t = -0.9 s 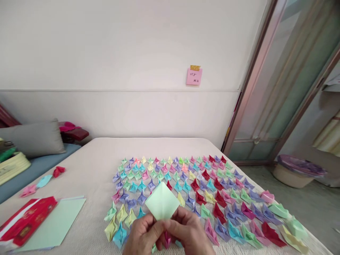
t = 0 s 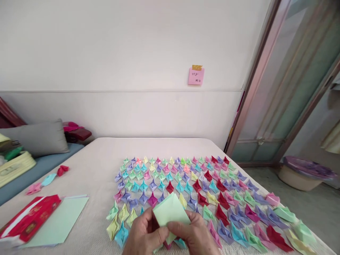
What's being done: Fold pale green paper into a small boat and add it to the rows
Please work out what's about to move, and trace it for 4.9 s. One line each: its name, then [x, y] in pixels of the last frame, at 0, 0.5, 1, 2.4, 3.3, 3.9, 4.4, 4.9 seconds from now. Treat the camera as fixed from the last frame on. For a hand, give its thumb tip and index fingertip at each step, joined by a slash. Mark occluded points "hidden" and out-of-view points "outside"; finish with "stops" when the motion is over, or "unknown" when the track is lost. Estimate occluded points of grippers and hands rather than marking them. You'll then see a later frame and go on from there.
pale green folded paper: [171, 215] [170, 220] [174, 232] [172, 228] [172, 227] [171, 224] [168, 222] [169, 222]
left hand: [171, 225]/[172, 216] [158, 208]/[157, 231] [171, 239]/[166, 241] [163, 227]/[162, 238] [161, 222]/[166, 227] [159, 226]/[164, 221] [156, 218]/[160, 221] [155, 223]/[160, 227]
right hand: [168, 225]/[165, 224] [165, 229]/[165, 235] [173, 219]/[174, 224] [171, 228]/[173, 226] [176, 226]/[174, 226] [171, 235]/[170, 232] [174, 228]/[172, 213] [173, 230]/[172, 227]

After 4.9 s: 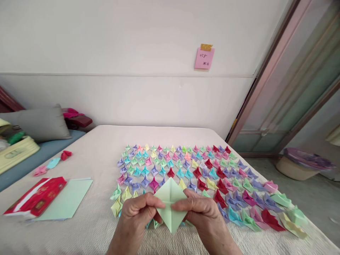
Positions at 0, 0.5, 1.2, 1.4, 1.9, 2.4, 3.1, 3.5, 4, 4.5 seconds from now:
pale green folded paper: [171, 204] [171, 202] [169, 199] [170, 200] [170, 199] [173, 199] [165, 196] [165, 200] [166, 206] [171, 200]
left hand: [157, 204]/[162, 208] [157, 202]/[166, 212] [167, 205]/[165, 202] [168, 206]/[165, 202] [167, 204]/[166, 200] [167, 204]/[166, 197] [162, 201]/[160, 194] [162, 201]/[162, 197] [163, 210]/[164, 204] [149, 185]/[151, 195]
right hand: [176, 211]/[174, 209] [180, 208]/[176, 206] [175, 207]/[172, 203] [173, 209]/[172, 197] [174, 204]/[170, 194] [172, 204]/[177, 182] [177, 190]/[171, 192] [168, 197]/[173, 210] [164, 199]/[162, 207] [167, 194]/[166, 204]

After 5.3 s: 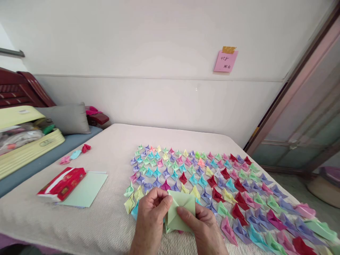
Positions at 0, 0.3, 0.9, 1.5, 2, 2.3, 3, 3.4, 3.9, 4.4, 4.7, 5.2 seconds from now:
pale green folded paper: [180, 211] [180, 212] [180, 212] [178, 210] [179, 210] [177, 211] [180, 200] [177, 198] [183, 229] [177, 220] [177, 218] [182, 206]
left hand: [173, 195]/[169, 203] [172, 195]/[168, 203] [172, 189]/[169, 203] [174, 194]/[167, 207] [175, 194]/[169, 205] [173, 196]/[168, 208] [177, 203]/[176, 214] [170, 197]/[169, 206] [179, 217]/[176, 221] [177, 200]/[172, 208] [176, 197]/[173, 202] [183, 212]/[181, 201]
right hand: [176, 206]/[174, 210] [175, 206]/[173, 209] [175, 206]/[172, 207] [174, 206]/[172, 211] [175, 204]/[172, 209] [174, 206]/[170, 209] [179, 202]/[179, 214] [182, 212]/[179, 200] [189, 224]/[181, 198] [190, 222]/[182, 223] [185, 219]/[184, 213] [190, 209]/[191, 201]

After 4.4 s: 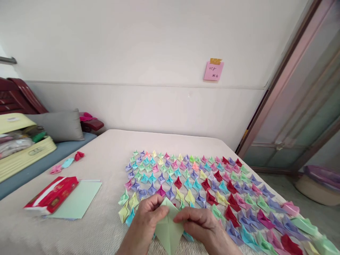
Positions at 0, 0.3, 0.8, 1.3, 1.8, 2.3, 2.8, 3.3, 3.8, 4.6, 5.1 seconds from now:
pale green folded paper: [170, 225] [170, 223] [175, 211] [174, 205] [171, 202] [170, 205] [176, 211] [175, 215] [174, 219] [170, 218] [172, 222]
left hand: [171, 205]/[166, 214] [170, 202]/[167, 207] [176, 217]/[175, 205] [174, 209]/[176, 206] [170, 208]/[175, 208] [167, 207]/[172, 209] [169, 210]/[170, 215] [170, 212]/[170, 222] [172, 212]/[170, 223] [177, 222]/[177, 221] [170, 218]/[176, 222]
right hand: [183, 226]/[175, 227] [177, 223]/[176, 217] [182, 212]/[183, 205] [182, 210]/[179, 206] [180, 210]/[179, 207] [178, 212]/[179, 208] [178, 212]/[175, 214] [178, 215]/[183, 221] [183, 209]/[185, 224] [183, 217]/[182, 221] [175, 222]/[175, 219]

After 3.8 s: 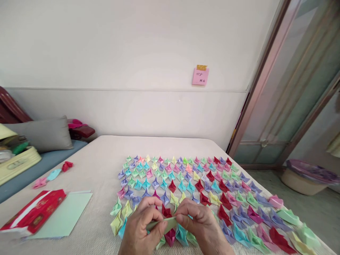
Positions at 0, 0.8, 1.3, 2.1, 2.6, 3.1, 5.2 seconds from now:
pale green folded paper: [167, 225] [162, 224] [164, 228] [164, 219] [165, 220] [165, 217] [164, 228]
left hand: [164, 218]/[162, 229] [169, 228]/[169, 227] [162, 224]/[168, 228] [163, 222]/[163, 218] [160, 220]/[161, 221] [157, 217]/[160, 218] unknown
right hand: [174, 213]/[177, 228] [175, 221]/[173, 226] [167, 227]/[167, 225] [175, 220]/[171, 223] [175, 218]/[171, 223] [172, 219]/[170, 219] [173, 224]/[170, 234]

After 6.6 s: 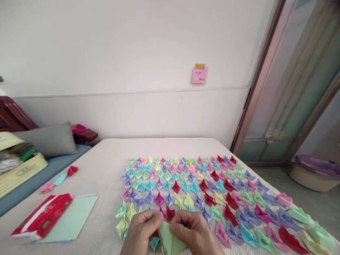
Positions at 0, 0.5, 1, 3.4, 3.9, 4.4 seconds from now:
pale green folded paper: [171, 239] [173, 227] [165, 227] hidden hidden [173, 224]
left hand: [164, 210]/[161, 225] [172, 220]/[167, 235] [169, 217]/[165, 226] unknown
right hand: [170, 224]/[174, 233] [173, 212]/[177, 227] [171, 221]/[175, 238] unknown

